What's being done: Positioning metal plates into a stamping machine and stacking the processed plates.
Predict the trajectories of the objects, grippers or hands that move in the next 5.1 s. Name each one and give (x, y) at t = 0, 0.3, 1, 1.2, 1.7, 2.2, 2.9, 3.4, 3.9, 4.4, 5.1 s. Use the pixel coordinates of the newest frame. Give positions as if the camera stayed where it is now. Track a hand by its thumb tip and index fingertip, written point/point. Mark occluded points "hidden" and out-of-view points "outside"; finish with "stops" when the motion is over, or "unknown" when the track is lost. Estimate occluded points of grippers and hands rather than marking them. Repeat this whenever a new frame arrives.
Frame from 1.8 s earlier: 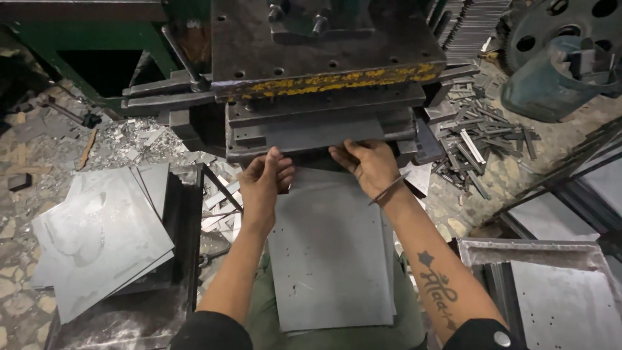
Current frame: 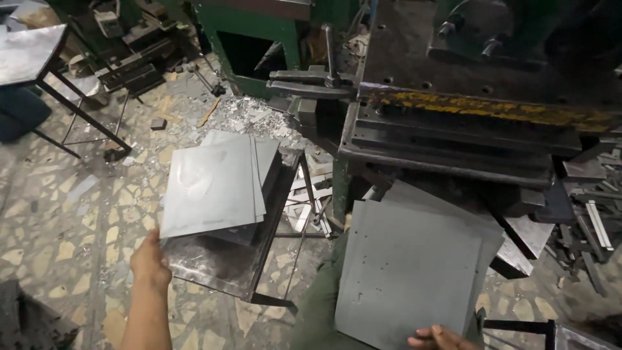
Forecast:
grey metal plate: (408, 275) (407, 278) (420, 290) (420, 290) (420, 290) (420, 290) (420, 290) (420, 290) hidden hidden hidden
grey metal plate: (208, 189) (204, 169) (414, 200) (445, 173) (444, 155) (458, 159) (456, 159) (427, 235) (405, 291) (419, 289) (419, 289)
grey metal plate: hidden (233, 192) (233, 192) (233, 192) (233, 192) (233, 192) (233, 192) (203, 195) (186, 186) (429, 206) (441, 152)
left hand: (153, 229)/(159, 234) (146, 203)/(135, 200) (346, 233)/(342, 214) (379, 183)/(373, 171) (382, 156)/(382, 157) (395, 158)/(396, 166) (399, 159)/(398, 177) (169, 226)/(144, 249) (116, 220)/(139, 223) (352, 233)/(356, 230) (381, 154)/(385, 160)
right hand: (439, 331)/(423, 337) (426, 334)/(412, 341) (428, 285)/(414, 271) (465, 207)/(465, 213) (460, 173)/(463, 180) (477, 176)/(472, 189) (459, 154)/(455, 162) unknown

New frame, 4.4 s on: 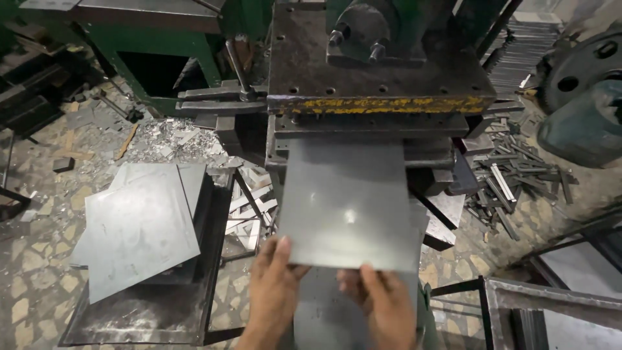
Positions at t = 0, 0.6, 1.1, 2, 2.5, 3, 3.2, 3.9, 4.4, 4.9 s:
grey metal plate: (348, 202) (351, 149) (365, 152) (363, 154) (370, 218) (363, 282) stops
grey metal plate: (140, 229) (140, 229) (140, 229) hidden hidden (287, 246) (355, 215) (353, 152) (364, 153) (367, 153)
left hand: (286, 244)/(291, 239) (301, 160)/(308, 165) (315, 162)/(320, 167) unknown
right hand: (368, 268)/(354, 266) (364, 155)/(365, 162) (380, 156)/(379, 161) (383, 160)/(377, 160) (388, 292)/(374, 303) (370, 342)/(368, 329) (374, 296)/(359, 288) (365, 159)/(370, 164) (380, 159)/(384, 162) (387, 159)/(383, 163)

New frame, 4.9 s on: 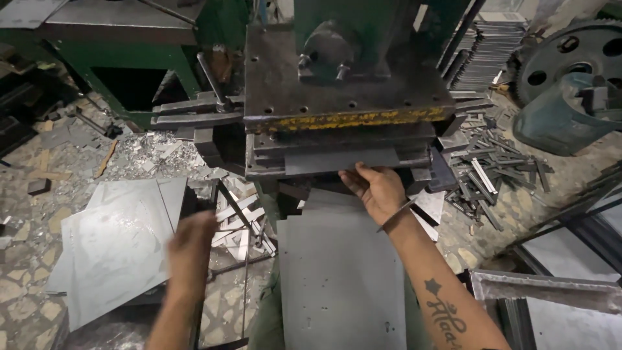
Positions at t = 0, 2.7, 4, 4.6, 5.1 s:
grey metal plate: (341, 160) (344, 302) stops
grey metal plate: (117, 251) (114, 247) (301, 246) (326, 166) (340, 166)
left hand: (205, 221)/(212, 218) (68, 326)/(77, 326) (239, 302)/(240, 281) (278, 184)/(283, 186) (292, 179)/(296, 183)

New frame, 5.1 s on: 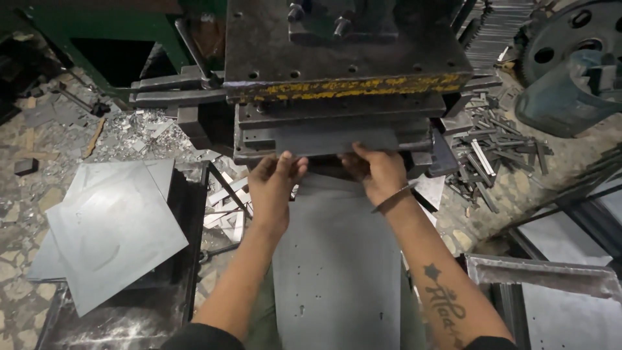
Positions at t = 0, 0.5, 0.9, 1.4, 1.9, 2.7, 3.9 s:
grey metal plate: (335, 139) (338, 138) (339, 139) (347, 223) (331, 277) (337, 278) (337, 278)
grey metal plate: (116, 235) (116, 235) (116, 235) (115, 226) (69, 250) (323, 151) (338, 139)
left hand: (285, 152)/(289, 157) (287, 149)/(291, 152) (293, 152)/(301, 160) (125, 249)/(93, 248) outside/(18, 318) (275, 174)/(275, 175) (292, 151)/(303, 163)
right hand: (355, 139)/(358, 148) (357, 139)/(364, 146) (357, 139)/(359, 142) (380, 297)/(373, 292) (369, 335)/(362, 346) (350, 169)/(351, 178) (362, 146)/(358, 157)

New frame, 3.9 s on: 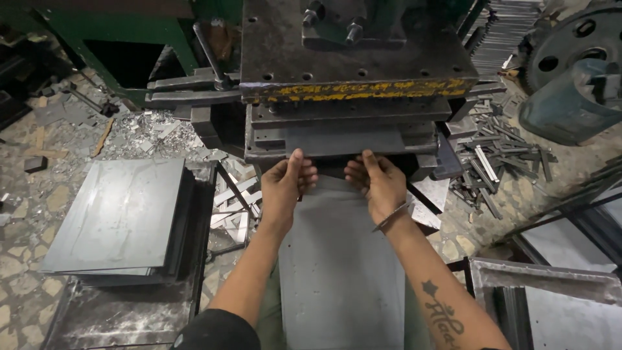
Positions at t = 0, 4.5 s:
grey metal plate: (343, 141) (326, 265)
grey metal plate: (119, 216) (78, 230)
left hand: (298, 152)/(308, 165) (76, 313)/(83, 301)

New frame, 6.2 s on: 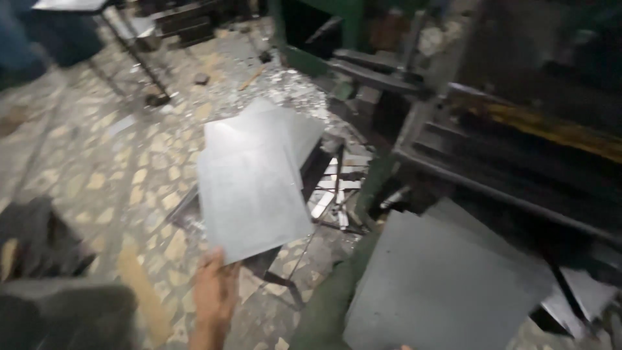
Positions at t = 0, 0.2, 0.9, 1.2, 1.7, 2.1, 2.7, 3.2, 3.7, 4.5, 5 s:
grey metal plate: (255, 199) (279, 204) (502, 209) (504, 193) (516, 204) (517, 201) (510, 202) (456, 270) (411, 326) (444, 335) (444, 335)
grey metal plate: (243, 131) (243, 131) (243, 131) (243, 131) (243, 131) (243, 131) (243, 131) (250, 164) (250, 173) outside outside
left hand: (237, 266)/(224, 254) (225, 258)/(230, 247) (442, 204)/(435, 200) (447, 181)/(450, 187) (460, 190)/(454, 192) (462, 188)/(460, 193) (466, 189)/(463, 203) (217, 188)/(193, 200) (182, 215)/(198, 195) (450, 183)/(427, 183) (449, 178)/(449, 180)

